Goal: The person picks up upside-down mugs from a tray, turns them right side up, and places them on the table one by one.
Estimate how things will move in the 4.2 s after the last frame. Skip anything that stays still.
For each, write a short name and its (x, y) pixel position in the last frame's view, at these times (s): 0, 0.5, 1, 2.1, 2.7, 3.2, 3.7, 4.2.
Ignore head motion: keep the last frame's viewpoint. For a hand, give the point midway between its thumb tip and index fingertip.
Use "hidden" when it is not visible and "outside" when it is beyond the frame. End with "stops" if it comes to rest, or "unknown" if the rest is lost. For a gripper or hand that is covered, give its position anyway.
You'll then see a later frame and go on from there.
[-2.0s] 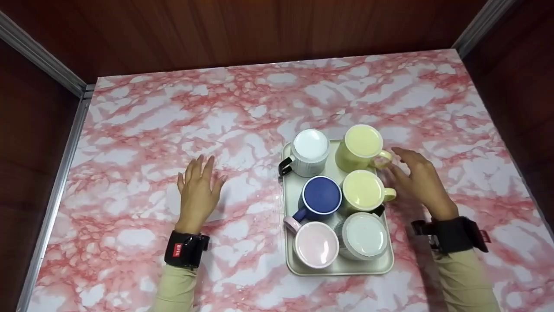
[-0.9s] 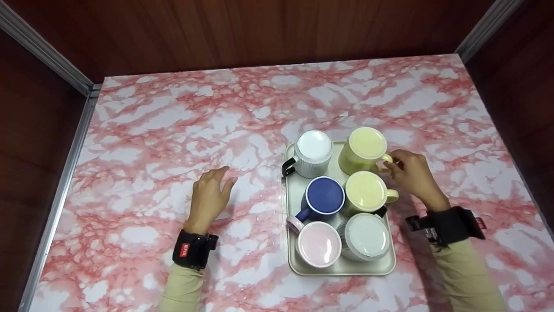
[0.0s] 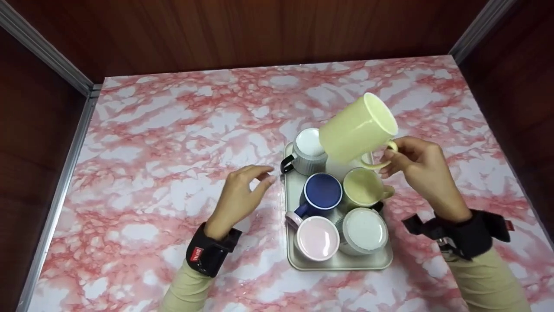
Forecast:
yellow mug: (358, 128) (331, 134) (314, 140) (215, 133) (219, 134) (219, 129) stops
left hand: (279, 170) (315, 171) (307, 170) (226, 149) (226, 147) (224, 142) (224, 143) (234, 138)
right hand: (387, 150) (349, 166) (328, 174) (401, 155) (406, 159) (406, 160) (402, 161) (400, 163)

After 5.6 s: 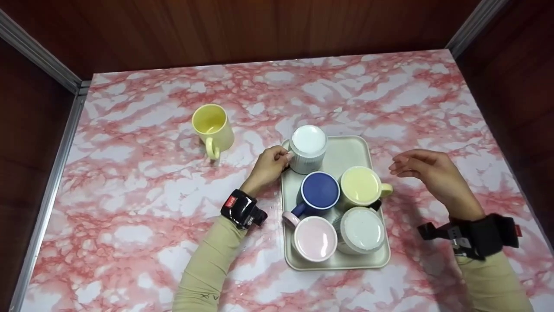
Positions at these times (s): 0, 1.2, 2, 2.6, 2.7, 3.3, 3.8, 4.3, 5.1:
white ribbed mug with black handle: (307, 149) (316, 143) (319, 143) (310, 139) (307, 137) (285, 101) (263, 109) (260, 117) (249, 122)
left hand: (296, 155) (293, 156) (299, 165) (297, 164) (294, 162) (276, 164) (263, 166) (257, 165) (252, 167)
right hand: (400, 156) (332, 187) (327, 182) (322, 177) (320, 174) (294, 132) (269, 128) (263, 130) (252, 142)

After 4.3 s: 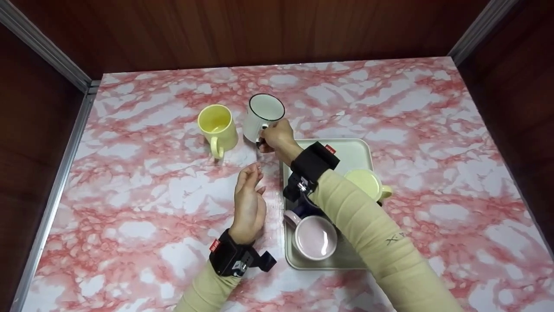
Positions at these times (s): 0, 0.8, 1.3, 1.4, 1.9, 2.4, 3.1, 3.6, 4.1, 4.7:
white ribbed mug with black handle: (264, 118) (254, 123) stops
left hand: (261, 164) (256, 166) (258, 166) (258, 167) (267, 169) (273, 171) stops
right hand: (267, 131) (256, 142) (255, 142) (257, 140) (280, 121) (322, 118) (381, 147) (390, 176) (385, 189) (383, 193)

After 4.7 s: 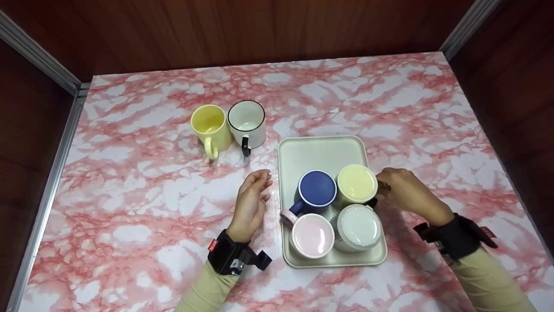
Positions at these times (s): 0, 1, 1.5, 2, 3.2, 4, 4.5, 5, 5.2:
yellow mug: (356, 186) (362, 175) (368, 162) (356, 155) (319, 157) (294, 133) (284, 121) (286, 117) (284, 116)
left hand: (272, 171) (273, 171) (276, 169) (300, 179) (312, 187) (292, 163) (288, 145) (292, 137) (292, 135)
right hand: (378, 189) (395, 180) (399, 174) (377, 179) (331, 192) (378, 173) (398, 174) (396, 179) (397, 179)

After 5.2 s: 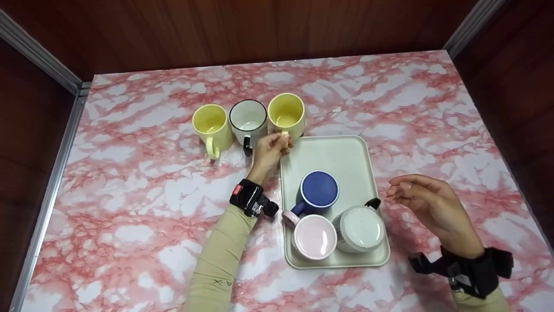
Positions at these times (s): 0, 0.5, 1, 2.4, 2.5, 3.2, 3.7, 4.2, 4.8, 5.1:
dark blue mug: (319, 192) (319, 192) (319, 192) (319, 192) (319, 192) (318, 192) (319, 189) (320, 186) (316, 176) (317, 165)
left hand: (294, 135) (294, 128) (294, 129) (300, 197) (302, 200) (307, 207) (305, 198) (305, 190) (304, 181) (302, 174)

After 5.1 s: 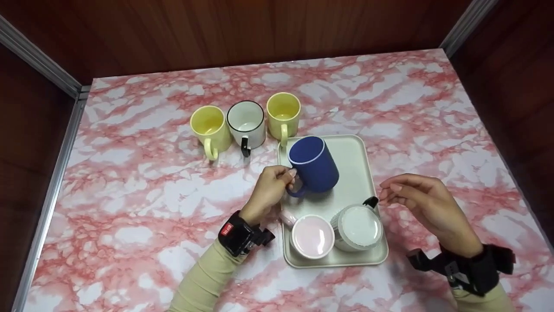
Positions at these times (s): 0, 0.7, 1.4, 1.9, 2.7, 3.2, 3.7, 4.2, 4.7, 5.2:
dark blue mug: (313, 165) (330, 156) (342, 159) (344, 159) (346, 160) (348, 152) (355, 127) (346, 105) (340, 101) (332, 101)
left hand: (300, 174) (309, 170) (320, 180) (323, 181) (327, 187) (318, 176) (298, 175) (290, 179) stops
right hand: (392, 184) (349, 198) (341, 195) (343, 197) (348, 196) (354, 190) (366, 164) (358, 134) (351, 122) (339, 116)

